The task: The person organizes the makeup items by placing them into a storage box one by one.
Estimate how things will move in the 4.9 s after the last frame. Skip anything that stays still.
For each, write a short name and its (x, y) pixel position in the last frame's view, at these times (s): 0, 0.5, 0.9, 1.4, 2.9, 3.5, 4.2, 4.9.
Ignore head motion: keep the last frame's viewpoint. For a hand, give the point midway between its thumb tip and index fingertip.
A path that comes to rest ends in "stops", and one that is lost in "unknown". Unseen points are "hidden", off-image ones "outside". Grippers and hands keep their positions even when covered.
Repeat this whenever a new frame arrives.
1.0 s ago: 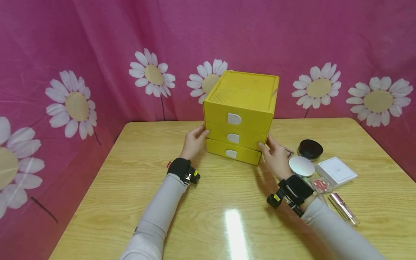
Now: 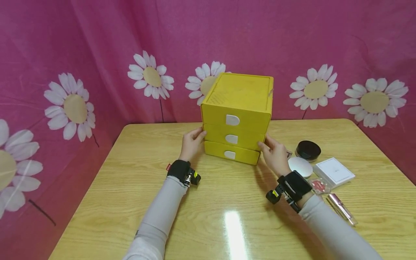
left hand: (208, 129) (206, 130) (206, 131) (206, 131) (202, 136) (205, 140) stops
right hand: (262, 136) (260, 134) (259, 131) (258, 130) (258, 130) (258, 130) (267, 121) (232, 119)

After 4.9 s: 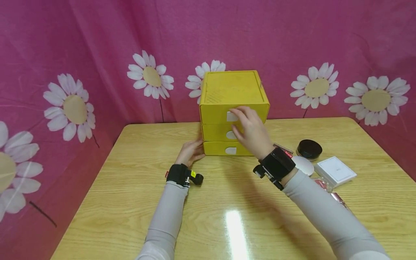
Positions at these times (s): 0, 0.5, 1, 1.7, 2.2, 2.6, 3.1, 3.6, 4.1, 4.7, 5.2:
yellow drawer with white handle: (234, 115) (234, 115) (234, 115) (235, 121) (237, 125) (237, 130) (237, 133) stops
right hand: (233, 118) (229, 117) (230, 117) (232, 125) (234, 136) (235, 143) (234, 153) (234, 159) (235, 159) (258, 160) (311, 140)

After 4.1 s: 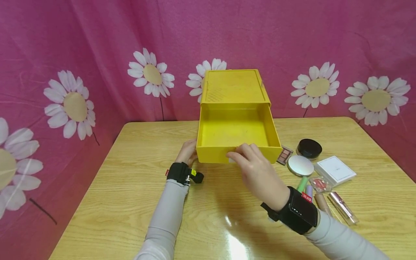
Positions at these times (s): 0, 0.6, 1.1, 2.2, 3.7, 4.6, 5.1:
white square box: (335, 170) (335, 170) (335, 170) (331, 171) (342, 149) (281, 106) (239, 117)
right hand: (235, 158) (258, 159) (311, 139) (322, 164) (331, 141) (268, 107) (229, 119)

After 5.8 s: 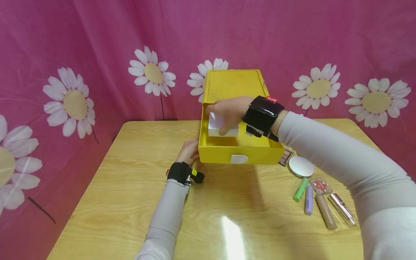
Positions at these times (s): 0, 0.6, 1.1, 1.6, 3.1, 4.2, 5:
right hand: (217, 126) (214, 124) (214, 123) (213, 121) (262, 108) (292, 156) (292, 164)

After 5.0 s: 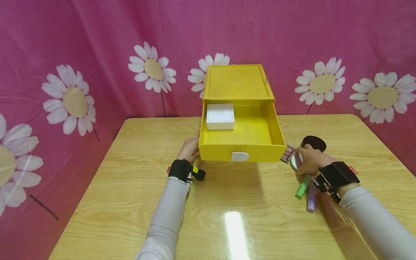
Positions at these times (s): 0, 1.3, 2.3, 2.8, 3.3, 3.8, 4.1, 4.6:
round white compact: (303, 163) (311, 139) (267, 103) (253, 113) (250, 120) stops
right hand: (295, 161) (301, 139) (261, 107) (252, 118) (249, 123) stops

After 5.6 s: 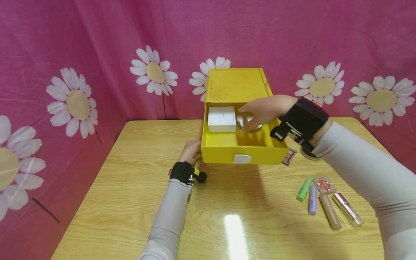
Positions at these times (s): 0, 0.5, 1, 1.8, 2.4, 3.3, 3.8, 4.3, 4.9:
round powder jar with black lid: (311, 152) (311, 152) (311, 152) (313, 150) (313, 149) (317, 133) (308, 113) (281, 116) (257, 131)
right hand: (242, 125) (273, 114) (298, 124) (306, 144) (304, 145) (307, 131) (296, 113) (272, 117) (250, 133)

